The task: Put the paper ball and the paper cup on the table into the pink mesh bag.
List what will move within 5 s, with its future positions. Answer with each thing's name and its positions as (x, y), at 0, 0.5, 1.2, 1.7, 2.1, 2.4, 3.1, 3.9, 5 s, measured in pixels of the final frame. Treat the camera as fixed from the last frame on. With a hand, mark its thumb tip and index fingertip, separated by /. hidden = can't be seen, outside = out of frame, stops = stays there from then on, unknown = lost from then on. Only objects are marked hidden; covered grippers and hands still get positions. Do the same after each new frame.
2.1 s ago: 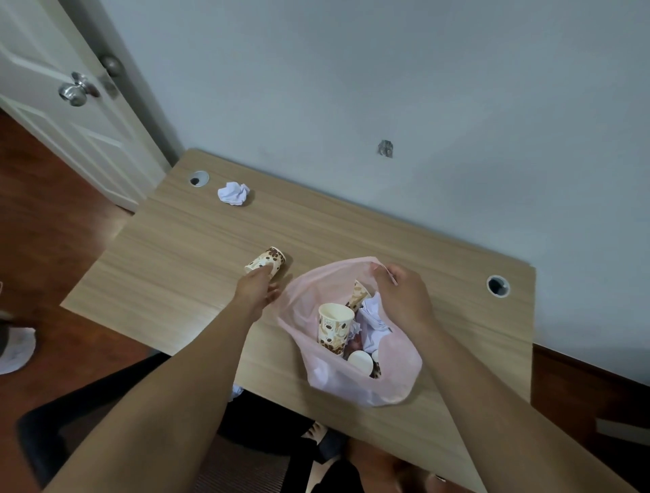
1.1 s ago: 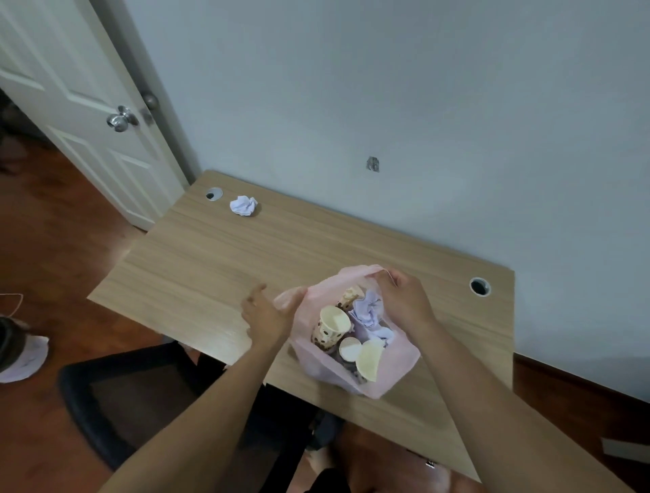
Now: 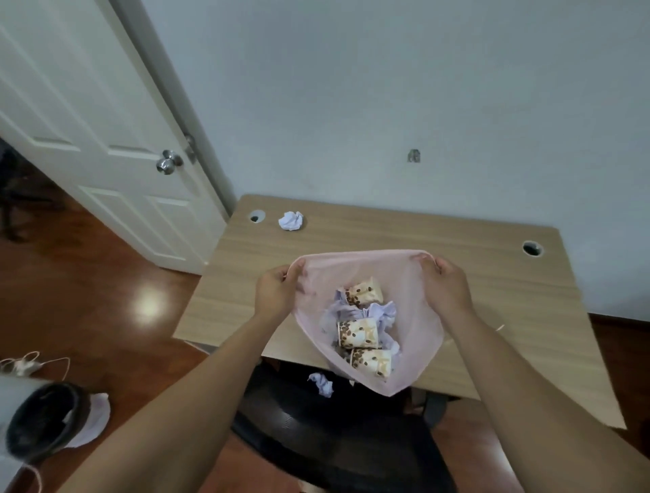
pink mesh bag: (368, 319) (335, 287) (318, 279) (317, 278) (316, 283) (319, 296) (317, 293) (325, 251) (327, 258)
brown-spotted paper cup: (372, 362) (336, 315) hidden hidden hidden hidden hidden hidden hidden
crumpled white paper ball: (290, 221) (290, 221) (290, 219) (283, 244) (301, 211) (321, 253) (293, 293) (289, 262) hidden
black mesh office chair: (340, 432) (340, 432) (340, 432) (340, 432) (340, 432) (340, 432) (340, 432) (340, 432) (329, 414)
left hand: (299, 261)/(295, 290) (271, 231)/(278, 249) (281, 217)/(283, 211) (278, 245)/(277, 237) (278, 199)/(283, 197) (299, 245)/(312, 238) (286, 254)/(289, 220) (270, 200)/(276, 201) (290, 418)/(284, 414)
right hand: (425, 258)/(416, 271) (381, 225)/(372, 233) (338, 222)/(332, 235) (342, 233)/(334, 238) (348, 234)/(336, 238) (349, 234)/(342, 247) (351, 228)/(346, 243) (373, 217)/(365, 225) (347, 432)/(356, 438)

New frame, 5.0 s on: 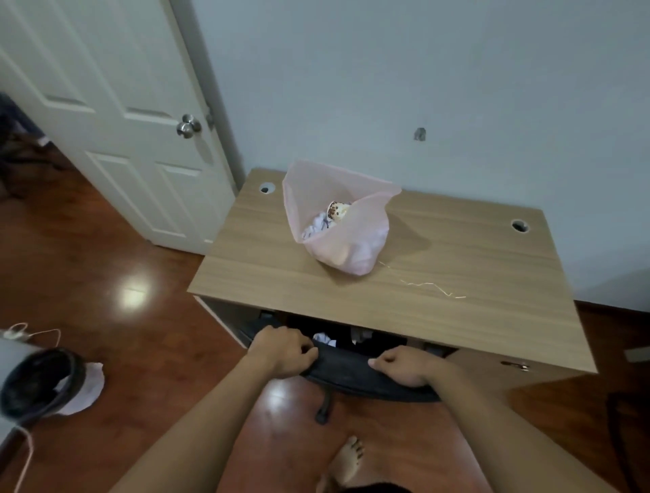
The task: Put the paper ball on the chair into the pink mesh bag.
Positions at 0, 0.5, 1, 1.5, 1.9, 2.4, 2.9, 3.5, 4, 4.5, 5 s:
pink mesh bag: (338, 218) (338, 218) (338, 218) (338, 218) (338, 218) (338, 218) (338, 218) (331, 218) (260, 274) (253, 328) (280, 339)
black mesh office chair: (340, 364) (337, 394) (296, 438) (259, 481) outside (257, 471) stops
left hand: (318, 346)/(309, 348) (289, 405)/(290, 402) outside outside outside (169, 406)/(187, 398) (284, 231)/(293, 228) (304, 254)/(290, 244) (250, 323)/(213, 307) (256, 378)/(205, 370) (297, 381)/(241, 371)
right hand: (369, 357)/(374, 368) (355, 424)/(360, 435) outside outside outside (290, 291)/(306, 311) (340, 171)/(343, 164) (330, 154)/(332, 157) (254, 186)/(265, 197) (245, 249)/(251, 256) (277, 275)/(284, 274)

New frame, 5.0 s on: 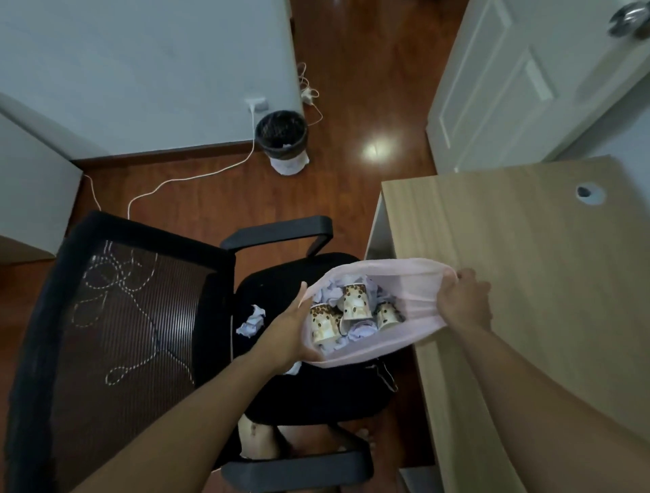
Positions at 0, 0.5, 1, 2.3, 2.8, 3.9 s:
pink mesh bag: (374, 310) (365, 310) (351, 305) (345, 305) (353, 304) (345, 304)
larger crumpled white paper ball: (292, 368) (292, 368) (292, 368) (332, 373) (348, 292) (325, 306)
small crumpled white paper ball: (251, 321) (251, 321) (251, 321) (251, 321) (251, 321) (261, 307)
left hand: (327, 358)/(317, 284) (347, 351)/(327, 278) (312, 337)/(301, 286) (332, 384)/(330, 366) (352, 302)/(343, 283) (266, 313)/(260, 310)
right hand: (454, 273)/(460, 281) (394, 278)/(404, 251) (392, 258)/(412, 230) stops

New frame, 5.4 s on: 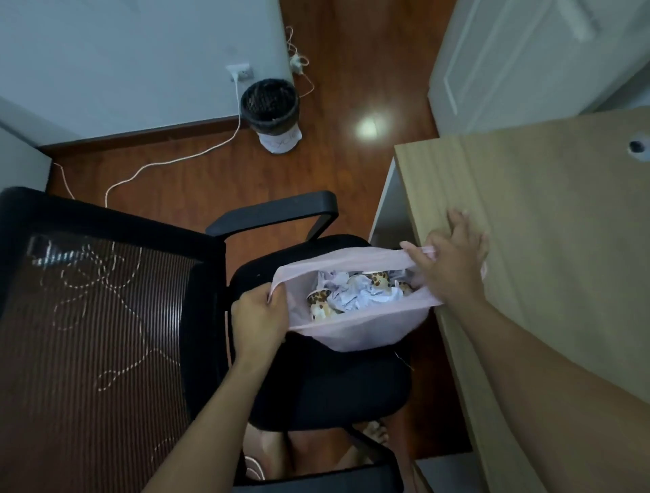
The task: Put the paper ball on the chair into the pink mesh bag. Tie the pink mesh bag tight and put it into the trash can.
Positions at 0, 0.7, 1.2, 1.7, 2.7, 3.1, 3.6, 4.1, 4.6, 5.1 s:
pink mesh bag: (355, 298) (359, 288) (566, 269) (628, 361) stops
black mesh office chair: (229, 346) (229, 346) (229, 346) (229, 346) (229, 346) (215, 351) (267, 375) (347, 389) (404, 375) (415, 374)
left hand: (276, 289)/(270, 317) (152, 124)/(111, 210) outside/(403, 115) (626, 201)/(597, 246) (2, 340)/(48, 336) outside/(23, 352) (78, 396)/(111, 381) (256, 399)/(267, 379) (412, 373)/(403, 349) (600, 157)/(567, 199)
right hand: (407, 245)/(427, 258) (480, 336)/(539, 327) outside outside outside outside outside outside outside outside

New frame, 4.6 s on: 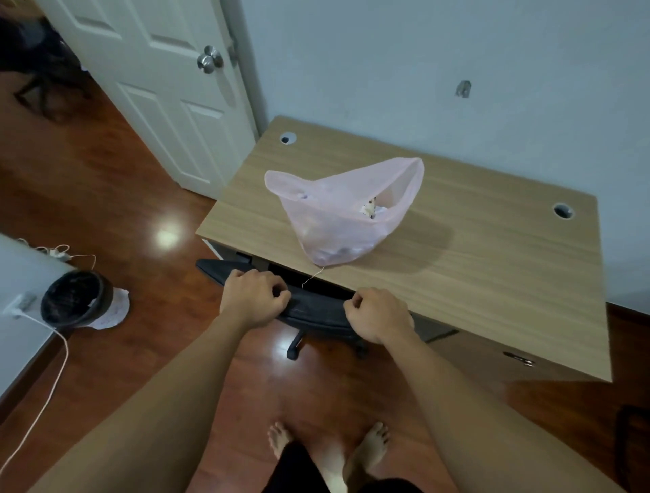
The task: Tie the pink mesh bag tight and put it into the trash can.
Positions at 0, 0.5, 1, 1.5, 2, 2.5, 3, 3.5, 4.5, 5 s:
pink mesh bag: (345, 211) (345, 211) (353, 209) (336, 178) (322, 166) (335, 164) (334, 149) (335, 131) (329, 152) (321, 147)
black mesh office chair: (310, 305) (304, 287) stops
left hand: (286, 289)/(282, 290) (248, 186)/(258, 200) (305, 182)/(313, 178) (246, 114)/(253, 125) (228, 101)/(249, 104) (251, 106)/(265, 104) (239, 59)/(244, 76) (225, 28)/(246, 39) (276, 54)/(275, 42) (272, 22)/(286, 26)
right hand: (349, 301)/(356, 313) (389, 208)/(379, 242) (380, 203)/(378, 208) (430, 162)/(428, 169) (417, 134)/(405, 123) (405, 128)/(408, 119) (441, 92)/(435, 101) (436, 62)/(419, 50) (407, 47)/(406, 59) (378, 48)/(373, 35)

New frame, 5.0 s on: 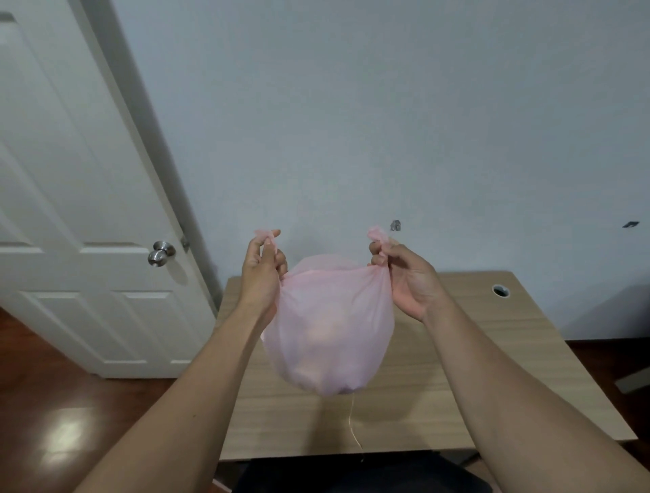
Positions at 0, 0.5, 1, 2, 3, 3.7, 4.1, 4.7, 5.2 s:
pink mesh bag: (329, 323) (335, 331) (337, 335) (340, 351) (339, 346) (340, 361) (340, 362) (342, 359) (335, 358)
left hand: (270, 240)/(279, 238) (270, 234)/(290, 262) (297, 238)/(292, 273) (299, 262)/(306, 287) (290, 266)/(296, 291) (321, 284)/(339, 278) (329, 286)/(337, 295) (325, 285)/(341, 271) (316, 280)/(330, 288)
right hand: (379, 248)/(370, 238) (372, 257)/(361, 250) (372, 250)/(363, 253) (358, 263)/(344, 266) (354, 267)/(343, 269) (349, 281)/(331, 283) (339, 294)/(329, 296) (351, 274)/(345, 293) (342, 285)/(339, 293)

